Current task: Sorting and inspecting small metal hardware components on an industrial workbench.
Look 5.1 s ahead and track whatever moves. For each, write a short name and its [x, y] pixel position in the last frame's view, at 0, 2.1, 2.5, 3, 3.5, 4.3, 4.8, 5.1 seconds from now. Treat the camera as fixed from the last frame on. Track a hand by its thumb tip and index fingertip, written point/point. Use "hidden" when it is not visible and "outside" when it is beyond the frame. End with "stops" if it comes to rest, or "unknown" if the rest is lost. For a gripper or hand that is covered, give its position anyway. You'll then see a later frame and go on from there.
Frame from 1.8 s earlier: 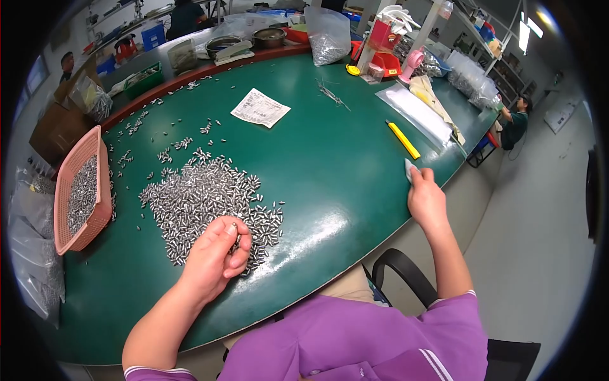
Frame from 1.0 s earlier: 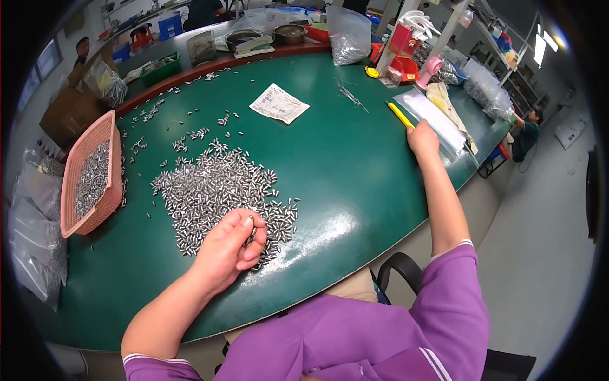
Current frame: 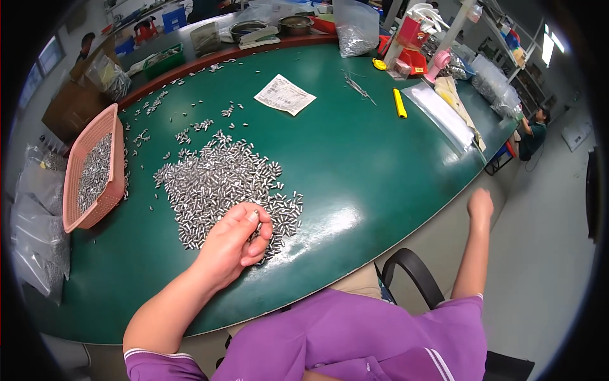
handful of small metal parts: [254, 231] [271, 227] [267, 227] [261, 221] [254, 224] [247, 219] stops
left hand: [253, 211]/[264, 218] [271, 205]/[282, 210] [269, 204]/[281, 211] [259, 198]/[273, 202] [254, 201]/[265, 207] [244, 200]/[255, 204] unknown

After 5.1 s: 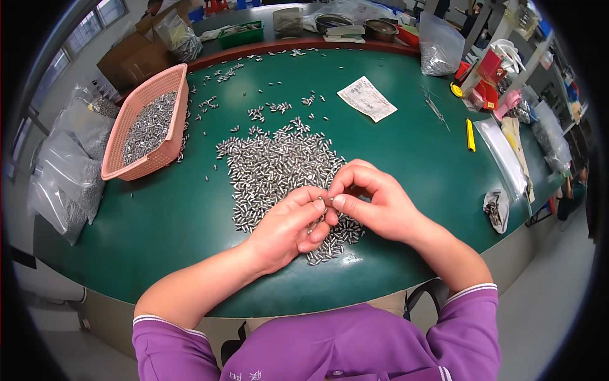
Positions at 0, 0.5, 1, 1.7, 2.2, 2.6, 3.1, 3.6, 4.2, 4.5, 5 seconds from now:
handful of small metal parts: [316, 219] [315, 219] [313, 218] [312, 209] [314, 220] [313, 221] [313, 224] [311, 207] [313, 220] [309, 204] [313, 221]
right hand: [338, 200]/[337, 197] [344, 195]/[339, 183] [368, 175]/[366, 165] [339, 207]/[336, 200] [357, 175]/[355, 168] [367, 170]/[362, 163] [364, 182]/[360, 176] [336, 210]/[334, 203] [360, 175]/[361, 167] [347, 188]/[348, 182] [364, 165]/[356, 155]

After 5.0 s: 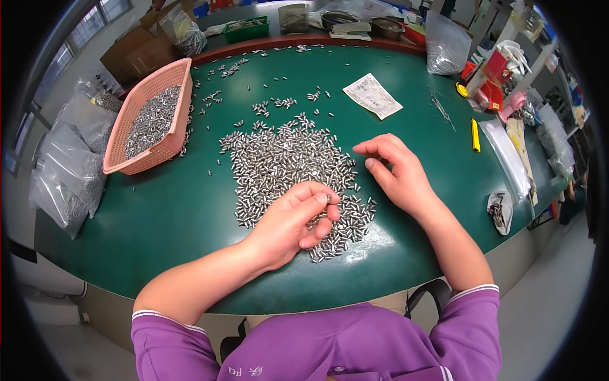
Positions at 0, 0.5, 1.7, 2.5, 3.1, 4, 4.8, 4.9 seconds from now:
right hand: [370, 163]/[362, 153] [365, 170]/[364, 163] [365, 170]/[365, 164] [363, 170]/[360, 165] [363, 179]/[363, 174] [368, 169]/[366, 160] [351, 187]/[345, 181] [361, 170]/[356, 164]

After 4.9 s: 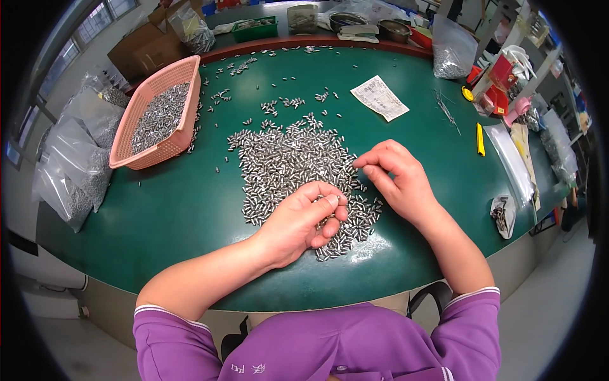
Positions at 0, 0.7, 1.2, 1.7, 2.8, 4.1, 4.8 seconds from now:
handful of small metal parts: [324, 220] [324, 216] [321, 203] [323, 217] [322, 203] [322, 222] [324, 221]
right hand: [367, 171]/[362, 165] [368, 177]/[367, 170] [353, 199]/[353, 190] [376, 180]/[373, 173] [353, 193]/[353, 186] [368, 186]/[367, 179] [364, 180]/[362, 173]

